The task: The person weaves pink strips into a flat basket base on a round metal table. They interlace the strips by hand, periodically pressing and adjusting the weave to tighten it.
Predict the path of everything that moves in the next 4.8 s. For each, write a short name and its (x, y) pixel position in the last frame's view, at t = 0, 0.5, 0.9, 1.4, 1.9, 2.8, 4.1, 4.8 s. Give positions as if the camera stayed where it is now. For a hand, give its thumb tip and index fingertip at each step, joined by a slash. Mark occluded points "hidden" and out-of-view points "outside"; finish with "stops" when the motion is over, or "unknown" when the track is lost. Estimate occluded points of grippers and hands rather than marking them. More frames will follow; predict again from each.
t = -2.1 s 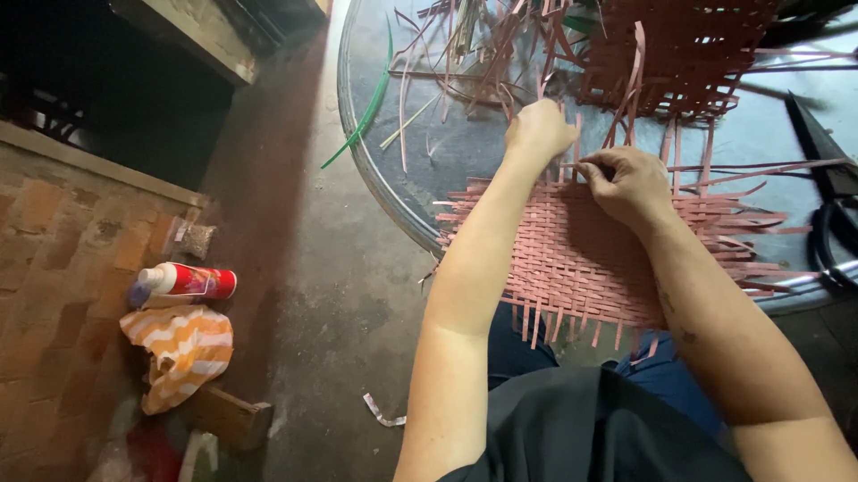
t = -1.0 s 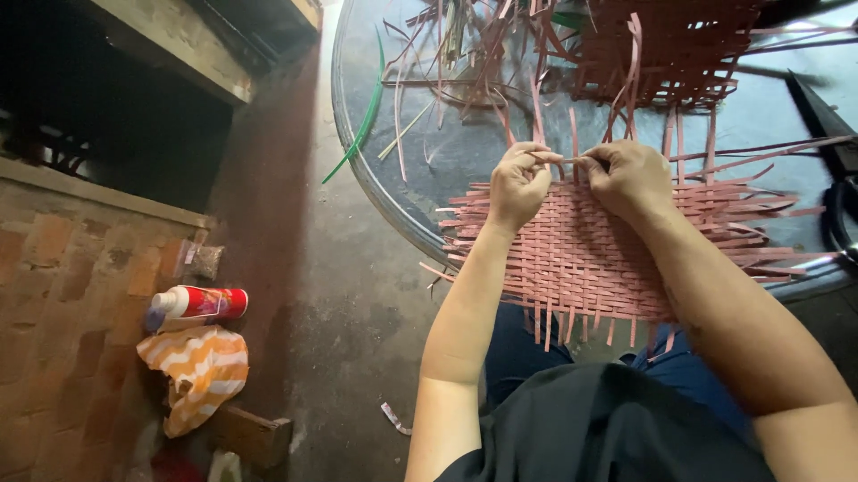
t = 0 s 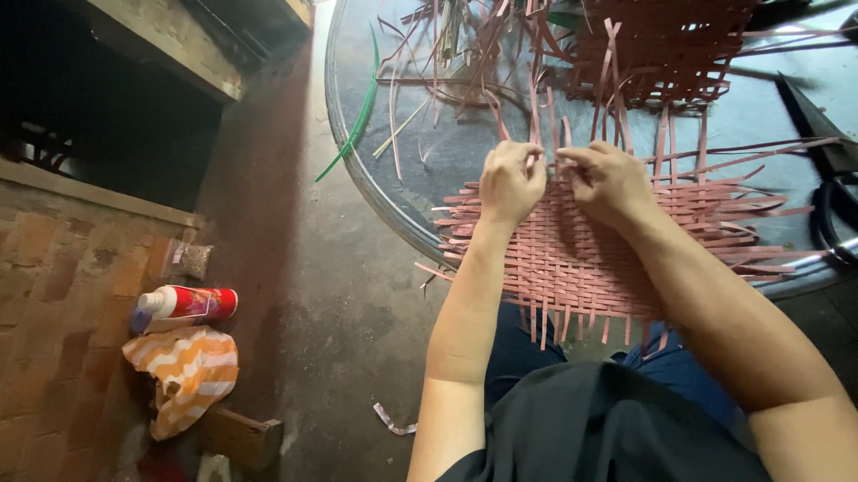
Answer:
thin pink strip: (688, 154) (687, 154) (685, 152) (682, 152) (676, 152) stops
left hand: (541, 162)/(542, 154) (546, 173)/(547, 166) (539, 167)/(539, 165) (536, 167)/(533, 169) (521, 158)/(520, 157) (528, 156)/(529, 162) (524, 173)/(533, 164) (526, 174)/(530, 163)

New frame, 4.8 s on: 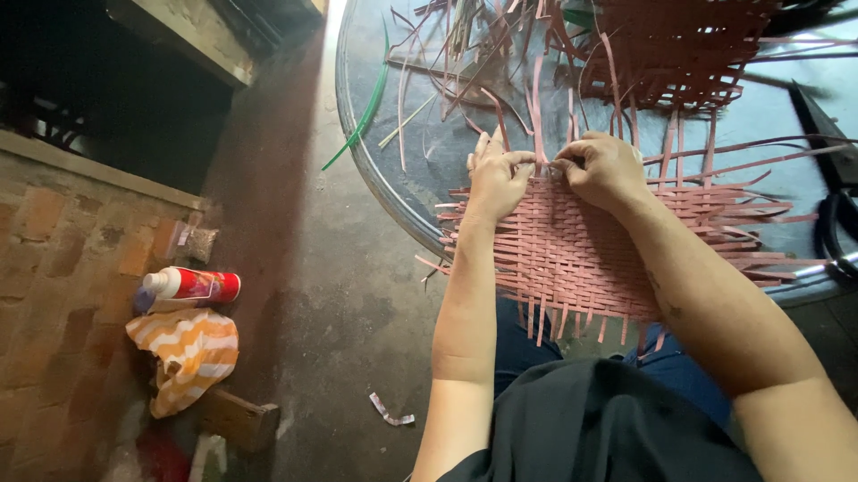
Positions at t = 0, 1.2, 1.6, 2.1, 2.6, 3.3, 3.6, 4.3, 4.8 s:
pink woven basket base: (590, 246) (588, 245) (587, 246) (588, 245) (590, 246) (605, 245) stops
thin pink strip: (681, 154) (666, 155) (657, 157) (647, 157) (645, 157) (653, 154) (640, 158) (638, 163) (644, 169)
left hand: (531, 171)/(536, 161) (531, 168)/(534, 168) (518, 176)/(522, 177) (491, 179)/(493, 180) (489, 175)/(489, 153) (586, 205)/(574, 165) (587, 202)/(575, 164) (590, 200)/(578, 166) (590, 200)/(581, 168)
right hand: (556, 163)/(557, 161) (564, 147)/(564, 138) (573, 141)/(578, 136) (578, 144)/(586, 142) (578, 145)/(587, 145) (634, 145)/(626, 129) (622, 181)/(623, 148) (620, 177)/(617, 167) (616, 179)/(612, 171)

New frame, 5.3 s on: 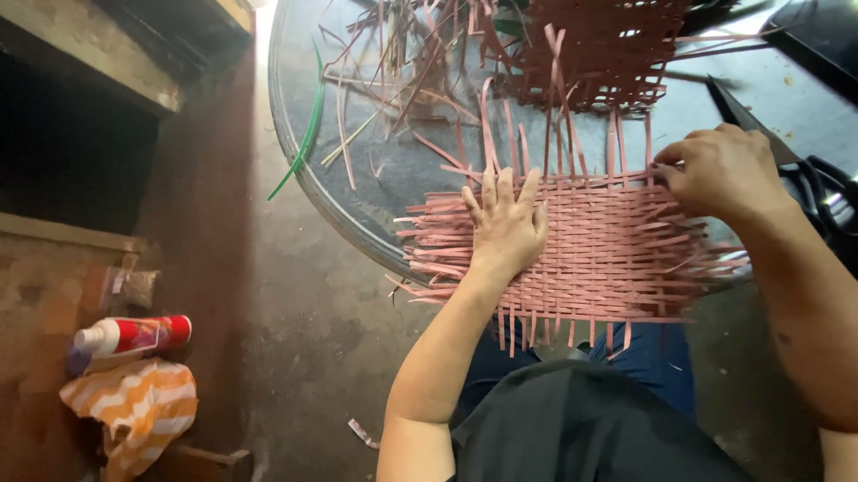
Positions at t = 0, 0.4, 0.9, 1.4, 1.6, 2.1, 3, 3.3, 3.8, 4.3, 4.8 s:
thin pink strip: (590, 178) (594, 178) (592, 178) (588, 177) (590, 177) (588, 178) (586, 179) (587, 180) (583, 177) (572, 180) (572, 179)
left hand: (544, 206)/(537, 172) (545, 207)/(537, 176) (543, 209)/(541, 172) (546, 208)/(538, 171) (546, 209)/(539, 173) (547, 210)/(535, 171) (546, 208)/(537, 172) (545, 210)/(535, 174) (534, 204)/(529, 173) (516, 197)/(499, 170) (515, 200)/(505, 179)
right hand: (655, 163)/(656, 159) (652, 171)/(669, 166) (624, 179)/(603, 171) (597, 173)/(599, 172) (600, 171)/(594, 170) (590, 177)/(593, 173) (594, 173)/(590, 170) (556, 246)/(552, 232) (556, 225)/(555, 185) (552, 227)/(556, 181) (549, 216)/(555, 171)

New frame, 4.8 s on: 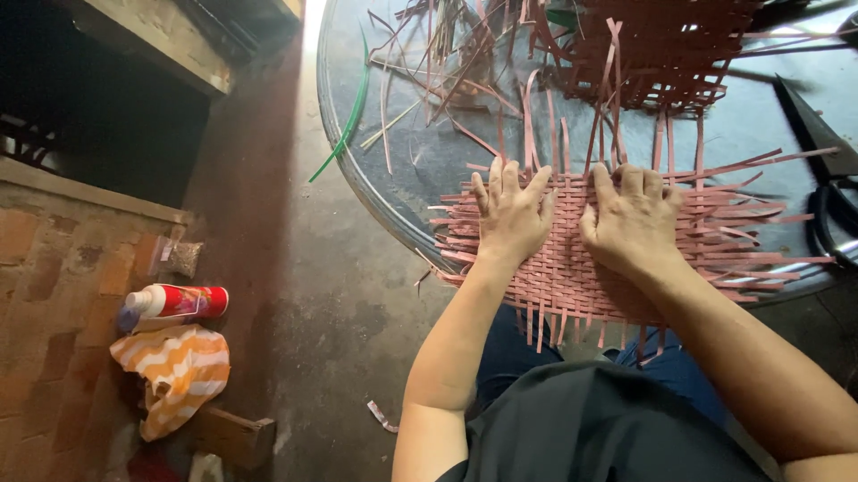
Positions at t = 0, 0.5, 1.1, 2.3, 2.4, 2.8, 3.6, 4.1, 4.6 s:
thin pink strip: hidden hidden hidden hidden hidden hidden (456, 81) (445, 37) (675, 138)
left hand: (555, 195)/(546, 174) (553, 195)/(545, 178) (563, 200)/(551, 182) (553, 198)/(546, 188) (552, 198)/(545, 188) (542, 185)/(539, 172) (429, 88)/(436, 88) (440, 48)/(441, 28) (630, 156)/(646, 141)
right hand: (590, 214)/(600, 167) (590, 213)/(595, 175) (591, 211)/(596, 179) (589, 211)/(595, 181) (589, 211)/(595, 181) (582, 215)/(597, 174) (577, 211)/(591, 181) (577, 211)/(589, 180) (603, 218)/(609, 185)

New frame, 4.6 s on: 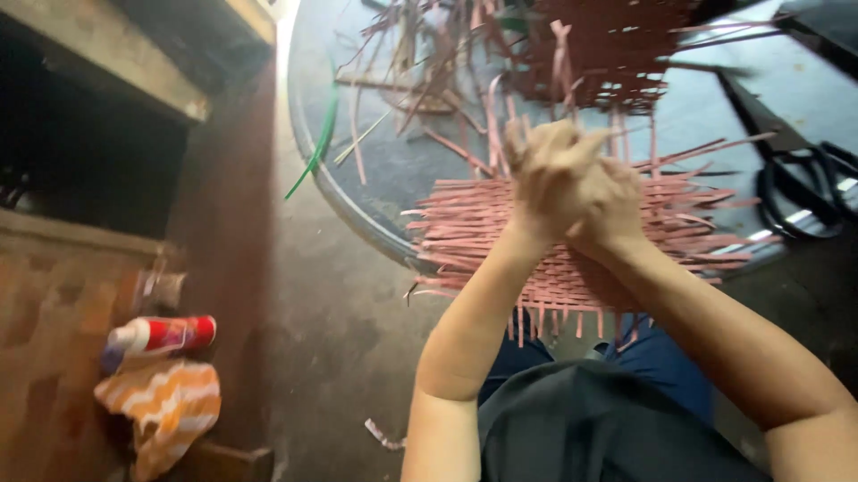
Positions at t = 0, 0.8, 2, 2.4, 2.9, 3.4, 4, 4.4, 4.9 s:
thin pink strip: (619, 131) (774, 147) (795, 146) (790, 139) (788, 141) (743, 173) (738, 178) (716, 201) (714, 197)
left hand: (582, 151)/(594, 136) (628, 147)/(628, 124) (626, 165)/(616, 179) (625, 166)/(614, 176) (623, 167)/(616, 174) (615, 173)/(613, 169) (619, 196)/(616, 178) (620, 207)/(607, 189) (621, 207)/(609, 190)
right hand: (569, 213)/(570, 181) (722, 140)/(715, 129) (744, 134)/(729, 145) (740, 130)/(719, 135) (708, 133)/(704, 139) (656, 170)/(659, 160) (660, 168)/(661, 160) (635, 203)/(649, 178) (631, 205)/(650, 184)

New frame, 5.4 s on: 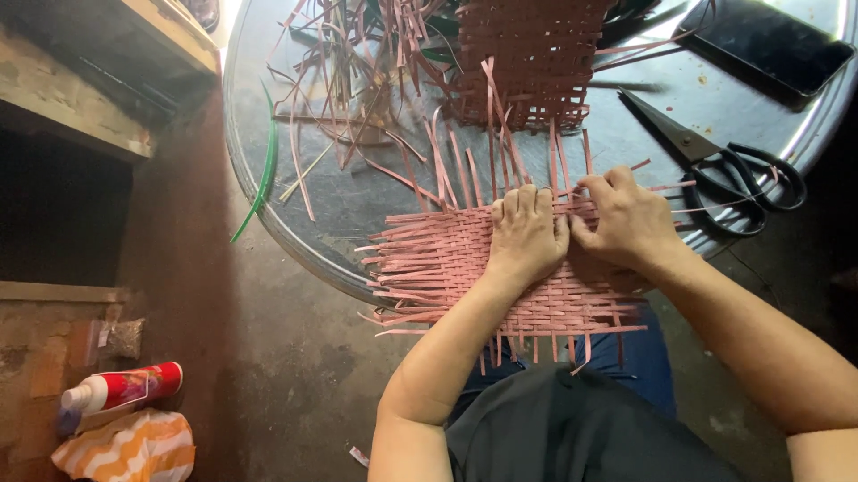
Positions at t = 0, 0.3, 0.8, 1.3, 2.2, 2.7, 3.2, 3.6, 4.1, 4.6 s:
thin pink strip: (643, 209) (643, 208) (643, 207) (663, 177) (672, 175) (678, 182) (693, 188) (673, 162) (675, 181) (669, 193)
left hand: (562, 226)/(546, 208) (564, 228)/(546, 208) (564, 227)/(546, 212) (559, 225)/(566, 201) (561, 182)/(561, 172) (553, 186)/(550, 171) (556, 189)/(551, 174) (555, 191)/(553, 190) (554, 179)/(548, 183) (548, 178)/(522, 142)
right hand: (569, 220)/(582, 187) (570, 221)/(583, 192) (573, 222)/(587, 197) (639, 175)/(627, 157) (631, 163)/(617, 156) (613, 168)/(599, 169) (615, 175)/(602, 180) (581, 169)/(569, 173) (564, 175)/(570, 181) (569, 177)/(568, 178)

